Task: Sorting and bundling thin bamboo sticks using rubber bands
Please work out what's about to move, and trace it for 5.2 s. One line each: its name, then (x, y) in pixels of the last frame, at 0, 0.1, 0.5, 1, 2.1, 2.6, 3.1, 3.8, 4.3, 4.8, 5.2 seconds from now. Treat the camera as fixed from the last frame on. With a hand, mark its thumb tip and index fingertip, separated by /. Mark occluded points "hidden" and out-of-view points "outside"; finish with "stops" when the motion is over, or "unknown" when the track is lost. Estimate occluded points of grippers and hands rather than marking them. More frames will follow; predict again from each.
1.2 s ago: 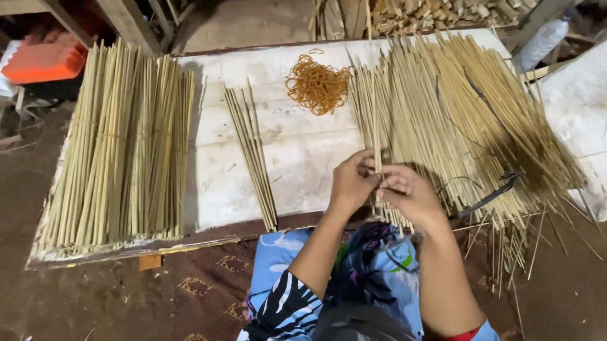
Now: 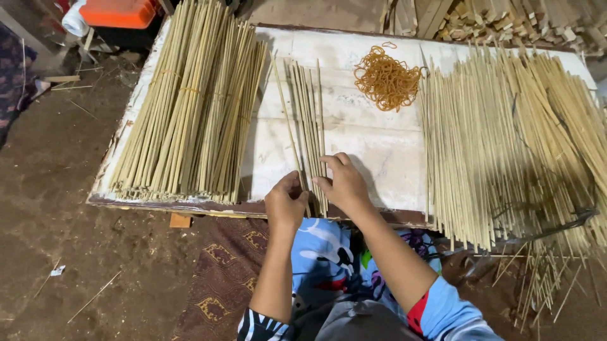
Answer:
left hand: (306, 196)/(295, 175) (305, 196)/(295, 174) (313, 201)/(304, 174) (314, 218)/(310, 184) (321, 212)/(312, 170) (321, 212)/(310, 172) (322, 212)/(312, 171) (322, 205)/(309, 166) (323, 205)/(309, 167) (320, 202)/(308, 169) (324, 200)/(314, 167)
right hand: (318, 179)/(321, 161) (317, 181)/(322, 158) (321, 197)/(322, 168) (329, 216)/(326, 180) (325, 219)/(319, 180) (325, 217)/(321, 182) (328, 204)/(322, 170) (329, 180)/(326, 160) (328, 179)/(315, 166) (328, 179)/(310, 167) (330, 180)/(322, 161)

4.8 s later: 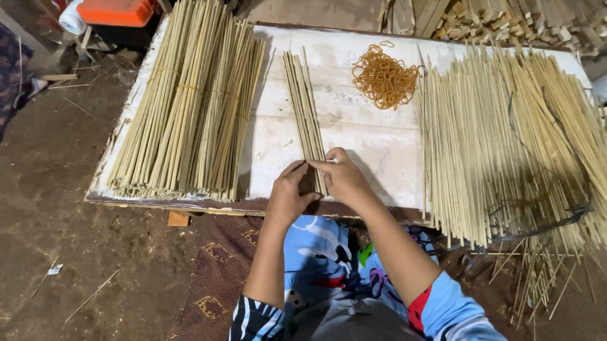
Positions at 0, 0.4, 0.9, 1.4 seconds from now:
small bunch of bamboo sticks: (305, 123) (309, 121) (318, 115) (318, 115)
left hand: (319, 198)/(306, 164) (322, 196)/(313, 163) (458, 187)/(464, 170) (488, 186)/(488, 180)
right hand: (326, 176)/(309, 163) (329, 176)/(321, 157) (477, 178)/(483, 163) (488, 188)/(493, 184)

